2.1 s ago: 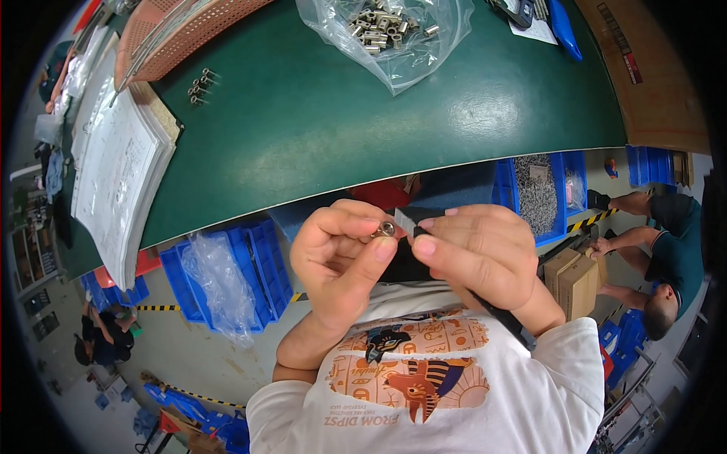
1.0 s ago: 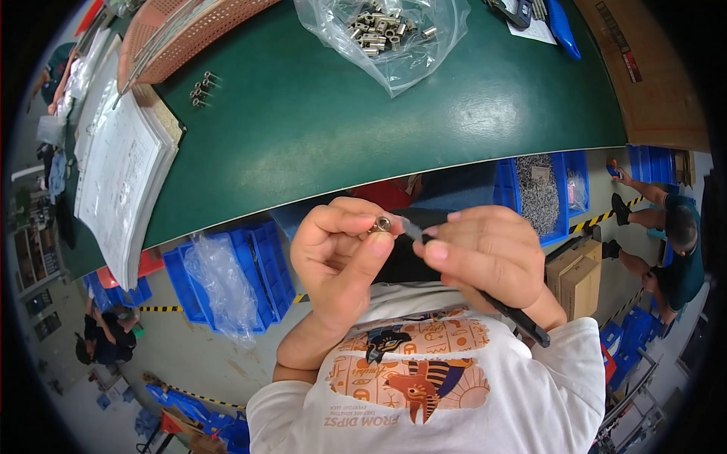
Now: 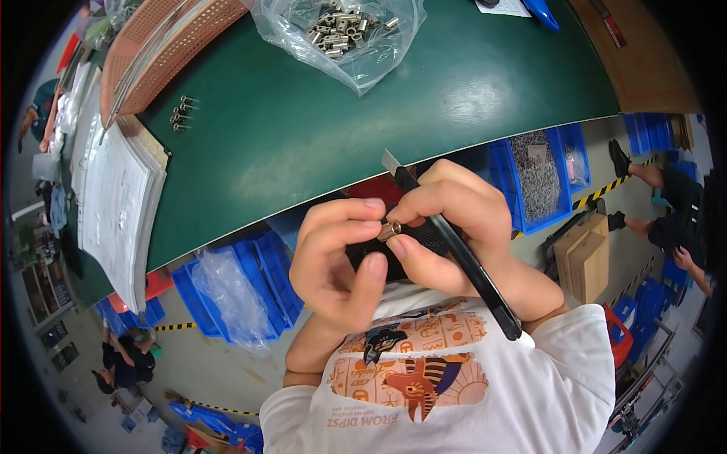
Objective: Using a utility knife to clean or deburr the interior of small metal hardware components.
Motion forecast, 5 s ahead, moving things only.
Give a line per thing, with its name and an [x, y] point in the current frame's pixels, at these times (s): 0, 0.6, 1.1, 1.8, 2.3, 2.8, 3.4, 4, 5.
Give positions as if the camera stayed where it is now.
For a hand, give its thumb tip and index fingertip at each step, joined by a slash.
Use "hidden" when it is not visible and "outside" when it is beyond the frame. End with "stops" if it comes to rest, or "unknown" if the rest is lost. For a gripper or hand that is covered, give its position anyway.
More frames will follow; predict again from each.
black utility knife: [457, 242] [477, 276] [469, 280] [468, 281] [465, 279] [462, 287] [466, 284] [467, 283] [481, 207]
small metal sleeve: [390, 230] [372, 224] [373, 231] [372, 232] [371, 236] [371, 237] [372, 238] [375, 238] [375, 231]
left hand: [380, 242]/[370, 229] [348, 233]/[357, 218] [354, 239]/[360, 224] [355, 238]/[361, 230] [355, 242]/[355, 236] unknown
right hand: [395, 240]/[403, 216] [438, 280]/[422, 252] [431, 288]/[413, 265] [425, 288]/[412, 270] [417, 265]/[405, 254] [416, 281]/[405, 267] [420, 280]/[408, 271] [426, 269]/[416, 262] [438, 204]/[419, 180]

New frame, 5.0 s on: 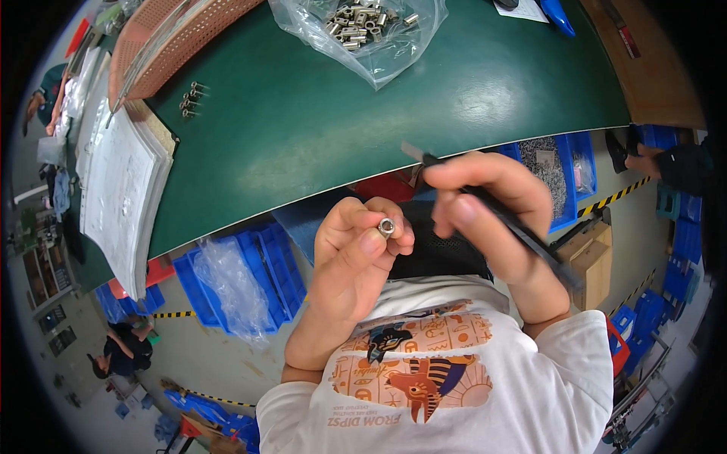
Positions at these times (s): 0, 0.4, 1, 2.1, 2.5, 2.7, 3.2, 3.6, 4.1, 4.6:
black utility knife: [495, 209] [508, 178] [496, 166] [461, 180] [462, 183] [472, 186] [487, 195] [532, 147] [509, 163] [492, 201]
small metal sleeve: [386, 227] [393, 231] [399, 237] [403, 226] [413, 226] [414, 227] [389, 218] [187, 130] hidden hidden
left hand: [370, 241]/[373, 221] [371, 235]/[383, 221] [381, 243]/[389, 230] [406, 231]/[386, 214] [403, 232]/[405, 221] [404, 232]/[407, 228] [378, 214]/[361, 202] [202, 127]/[193, 128] [360, 57]/[369, 41] [402, 189]/[400, 163]
right hand: [452, 203]/[435, 177] [505, 151]/[460, 200] [462, 151]/[442, 201] [416, 217]/[409, 177] [418, 217]/[412, 176] [420, 218]/[419, 173] [422, 212]/[436, 167] [481, 134]/[490, 107] [461, 143]/[461, 118] [427, 180]/[433, 161]

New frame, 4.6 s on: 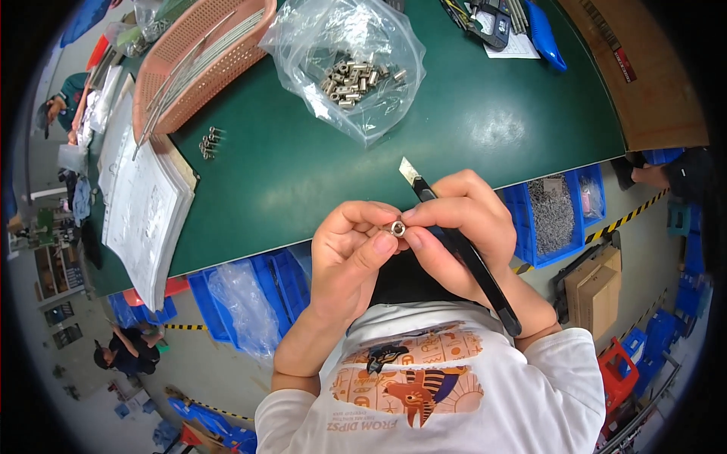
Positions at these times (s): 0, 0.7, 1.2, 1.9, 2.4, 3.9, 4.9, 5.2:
black utility knife: [466, 245] [450, 273] [450, 258] [479, 259] [480, 280] [460, 312] [456, 321] [462, 318]
small metal sleeve: [398, 228] [392, 257] [397, 250] [386, 264] stops
left hand: [385, 235]/[386, 212] [392, 266]/[374, 254] [398, 254]/[387, 239] [394, 272]/[371, 256] [391, 275]/[371, 253] [387, 279]/[371, 267] stops
right hand: [409, 227]/[412, 212] [401, 257]/[393, 240] [404, 250]/[390, 247] [442, 254]/[446, 218] [443, 300]/[465, 262] [410, 308]/[429, 289] [412, 311]/[425, 297] [416, 312]/[431, 296]

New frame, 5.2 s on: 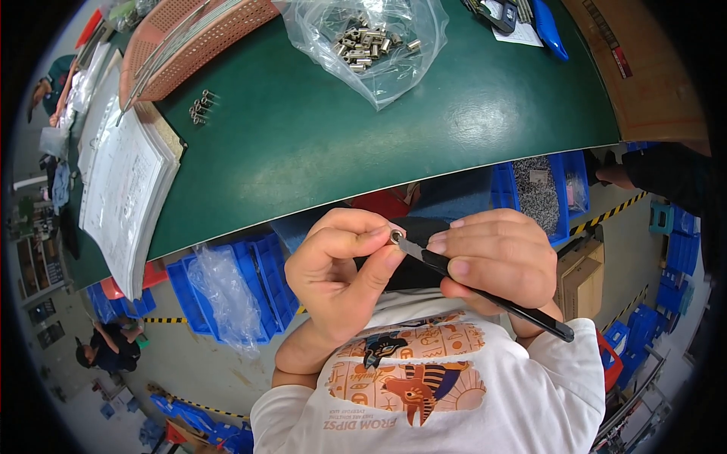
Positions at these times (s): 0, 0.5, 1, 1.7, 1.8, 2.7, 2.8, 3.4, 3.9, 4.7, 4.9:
black utility knife: [485, 289] [486, 289] [491, 284] [497, 256] [467, 256] [461, 249] [460, 248] [462, 249] [491, 280] [472, 295] [479, 295]
left hand: [398, 253]/[382, 243] [399, 253]/[381, 245] [400, 253]/[378, 247] [400, 251]/[373, 251] [400, 250]/[378, 251] [381, 241]/[375, 224] [381, 242]/[373, 224] [378, 246]/[379, 230] [369, 244]/[368, 229] [373, 250]/[368, 244] [375, 250]/[372, 241]
right hand: [433, 286]/[454, 266] [432, 286]/[454, 264] [438, 281]/[462, 257] [451, 241]/[442, 209] [413, 250]/[413, 223] [406, 244]/[405, 216] [406, 242]/[405, 214] [404, 240]/[408, 214] [447, 286]/[434, 248] [418, 294]/[414, 263] [425, 308]/[421, 276]

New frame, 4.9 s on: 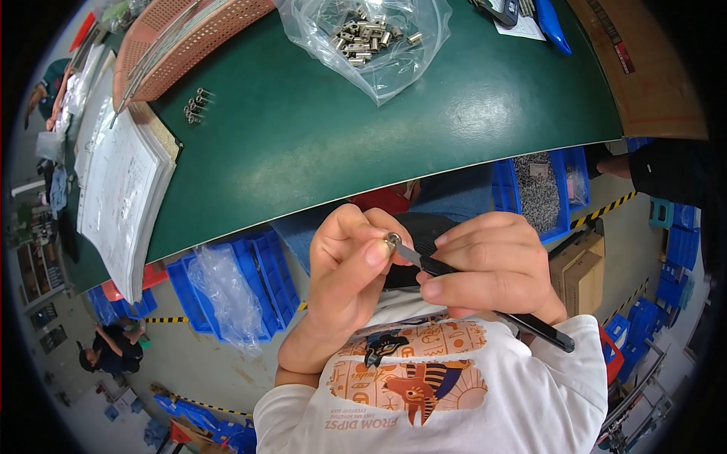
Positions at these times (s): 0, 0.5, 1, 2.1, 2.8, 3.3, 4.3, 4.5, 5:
black utility knife: [484, 295] [476, 301] [481, 296] [471, 299] [470, 302] [470, 302] [517, 214] [514, 207] [501, 199]
small metal sleeve: [391, 242] [391, 244] [392, 248] [393, 252] [389, 243] [389, 242] [399, 253] [404, 253] [403, 259]
left hand: [377, 250]/[374, 241] [378, 252]/[377, 240] [375, 254]/[377, 244] [370, 253]/[373, 247] [368, 244]/[372, 241] [369, 248]/[369, 247] [373, 250]/[385, 244] [378, 245]/[389, 245] [383, 257]/[394, 254]
right hand: [429, 308]/[425, 277] [427, 291]/[421, 277] [427, 308]/[426, 283] [428, 285]/[423, 276] [422, 306]/[419, 282] [429, 278]/[424, 265] [497, 227]/[462, 235] [498, 219]/[464, 239] [470, 224]/[450, 237]

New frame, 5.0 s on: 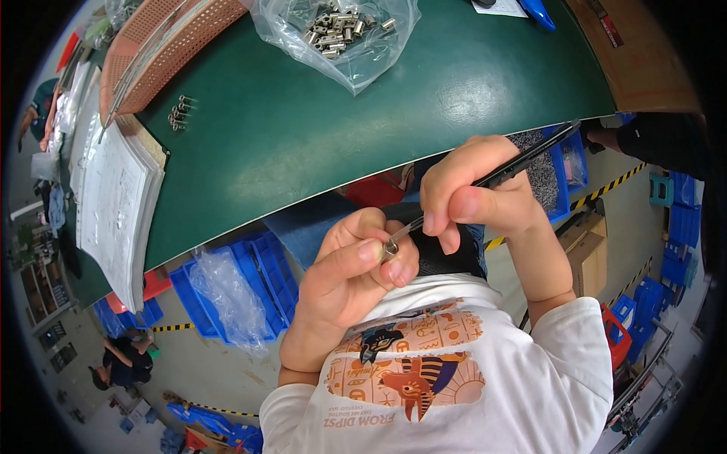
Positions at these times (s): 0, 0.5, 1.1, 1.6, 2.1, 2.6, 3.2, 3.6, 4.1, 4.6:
black utility knife: [488, 180] [497, 210] [465, 236] [461, 226] [472, 193] [450, 186] [461, 153] [451, 163] [470, 149] [447, 179]
small metal sleeve: [389, 250] [385, 242] [388, 236] [383, 226] [379, 204] [367, 188] [191, 148] [184, 146] stops
left hand: [370, 249]/[381, 245] [365, 245]/[374, 238] [390, 244]/[368, 241] [384, 230]/[368, 236] [387, 206]/[372, 199] [373, 193]/[359, 175] [201, 158]/[190, 165] [339, 72]/[336, 54] [361, 35]/[351, 27] [359, 176]/[350, 151]
right hand: [456, 209]/[437, 224] [427, 204]/[416, 196] [405, 243]/[399, 221] [399, 238]/[401, 214] [397, 188]/[387, 199] [388, 186]/[380, 194] [413, 126]/[407, 122] [408, 136]/[403, 131] [426, 124]/[422, 121] [381, 166]/[381, 149]

